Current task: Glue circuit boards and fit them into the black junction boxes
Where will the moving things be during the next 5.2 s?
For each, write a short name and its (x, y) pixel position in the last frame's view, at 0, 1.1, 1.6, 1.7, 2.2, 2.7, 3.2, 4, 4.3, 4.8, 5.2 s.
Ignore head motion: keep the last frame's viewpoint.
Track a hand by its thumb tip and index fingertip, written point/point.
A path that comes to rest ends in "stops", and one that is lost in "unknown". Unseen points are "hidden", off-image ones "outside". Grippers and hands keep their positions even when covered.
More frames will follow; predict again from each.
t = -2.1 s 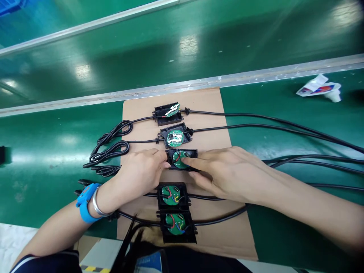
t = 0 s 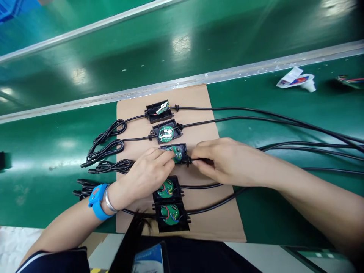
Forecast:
black junction box with circuit board and cables: (176, 155) (171, 153) (170, 156) (173, 165) stops
left hand: (167, 165)/(170, 166) (169, 174)/(189, 158) (172, 176)/(184, 153) (160, 162)/(172, 144) (142, 139)/(144, 143) (149, 138)/(149, 140) (148, 143)/(148, 144) (149, 142)/(149, 144) (164, 147)/(169, 143) (164, 148)/(167, 148) (162, 151)/(173, 141)
right hand: (196, 160)/(199, 166) (194, 153)/(188, 156) (194, 154)/(189, 159) (193, 149)/(187, 151) (201, 134)/(181, 128) (180, 128)/(170, 130) (172, 137)/(168, 137) (175, 145)/(169, 142) (187, 141)/(177, 133) (184, 134)/(183, 139) (183, 136)/(181, 140)

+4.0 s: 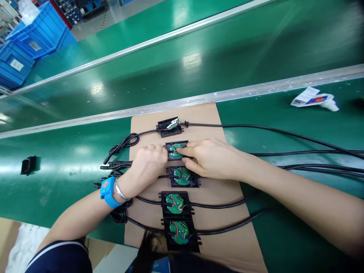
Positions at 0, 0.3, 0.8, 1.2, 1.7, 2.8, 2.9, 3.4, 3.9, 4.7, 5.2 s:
left hand: (161, 154)/(160, 155) (175, 160)/(180, 156) (175, 161)/(177, 161) (173, 163)/(184, 154) (171, 161)/(183, 151) (159, 154)/(161, 155) (157, 149)/(160, 148) (150, 130)/(150, 134) (156, 130)/(151, 134) (153, 130)/(154, 132) (154, 129)/(157, 129)
right hand: (186, 158)/(180, 155) (198, 155)/(188, 147) (194, 149)/(194, 153) (194, 150)/(192, 154) (192, 147)/(185, 147) (169, 163)/(168, 159) (172, 156)/(167, 152) (193, 122)/(181, 118) (178, 118)/(177, 122) (174, 130)/(175, 135) (174, 135)/(175, 136)

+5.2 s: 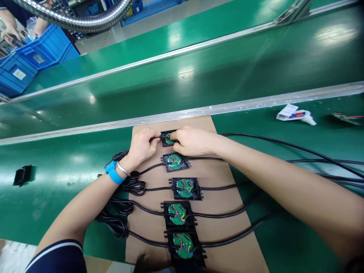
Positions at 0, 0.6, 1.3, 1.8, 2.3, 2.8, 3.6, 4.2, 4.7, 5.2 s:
black junction box with circuit board and cables: (185, 188) (185, 188) (185, 188) (185, 188) (185, 188) (185, 188) (185, 188) (185, 188) (185, 188) (172, 151)
black junction box with circuit board and cables: (176, 162) (176, 162) (176, 162) (176, 162) (176, 162) (176, 162) (176, 162) (176, 162) (176, 162) (172, 147)
black junction box with circuit board and cables: (169, 138) (170, 137) (174, 143) (177, 144) (173, 142) (174, 142) (165, 147) (169, 151) (169, 151) (168, 145)
black junction box with circuit board and cables: (178, 214) (178, 214) (178, 214) (178, 214) (178, 214) (178, 214) (178, 214) (178, 214) (179, 199) (174, 157)
black junction box with circuit board and cables: (184, 246) (184, 246) (184, 246) (184, 246) (184, 246) (184, 246) (184, 246) (184, 246) (181, 232) (178, 172)
left hand: (156, 138)/(159, 138) (156, 142)/(158, 143) (168, 150)/(172, 150) (169, 152)/(178, 145) (165, 151)/(177, 142) (170, 150)/(174, 147) (156, 147)/(156, 152) (155, 169)/(155, 157) (136, 227)/(138, 207) (137, 184)/(133, 153)
right hand: (176, 144)/(176, 146) (176, 144)/(177, 145) (189, 146)/(191, 148) (187, 142)/(185, 145) (183, 140)/(180, 141) (182, 140)/(181, 143) (170, 149)/(169, 147) (182, 176)/(172, 160) (239, 235)/(234, 232) (215, 155)/(214, 147)

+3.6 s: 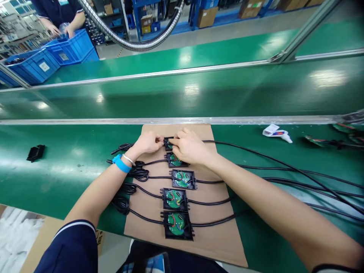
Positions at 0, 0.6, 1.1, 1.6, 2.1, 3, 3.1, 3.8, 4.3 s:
black junction box with circuit board and cables: (183, 180) (183, 180) (183, 180) (178, 156) (176, 157) (84, 119) stops
black junction box with circuit board and cables: (176, 160) (176, 160) (176, 160) (173, 143) (162, 144) (154, 93) stops
black junction box with circuit board and cables: (170, 143) (174, 145) (174, 145) (170, 139) (160, 138) (154, 89) stops
black junction box with circuit board and cables: (174, 199) (174, 199) (179, 197) (183, 166) (181, 166) (81, 124) stops
black junction box with circuit board and cables: (177, 224) (177, 224) (177, 224) (185, 182) (187, 180) (83, 129) stops
left hand: (162, 143)/(161, 147) (160, 159)/(161, 150) (137, 206)/(140, 190) (142, 170)/(142, 144) (126, 160)/(130, 146) (133, 118)/(132, 102) (132, 135)/(131, 121) (92, 211)/(91, 204) (39, 237)/(33, 237)
right hand: (174, 145)/(173, 145) (183, 165)/(175, 153) (224, 216)/(220, 216) (211, 154)/(211, 149) (256, 166)/(243, 157) unknown

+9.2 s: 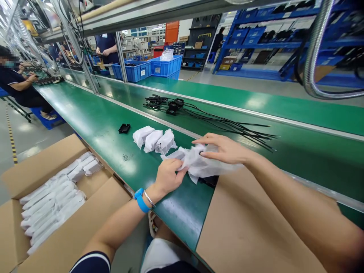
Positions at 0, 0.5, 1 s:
white wrapped pack of housings: (179, 158) (226, 155) (193, 183)
left hand: (187, 167)/(186, 169) (190, 184)/(186, 171) (164, 143)/(166, 141)

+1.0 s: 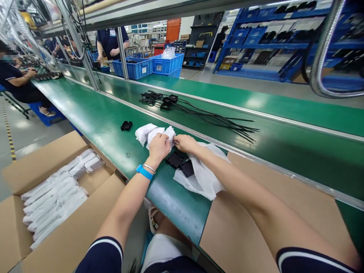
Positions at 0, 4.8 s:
white wrapped pack of housings: (208, 167) (193, 100)
white wrapped pack of housings: (196, 180) (177, 138)
white wrapped pack of housings: (167, 136) (161, 142)
white wrapped pack of housings: (154, 135) (156, 145)
left hand: (167, 141)/(169, 138) (142, 140)/(138, 134)
right hand: (171, 144)/(174, 143) (147, 96)/(150, 93)

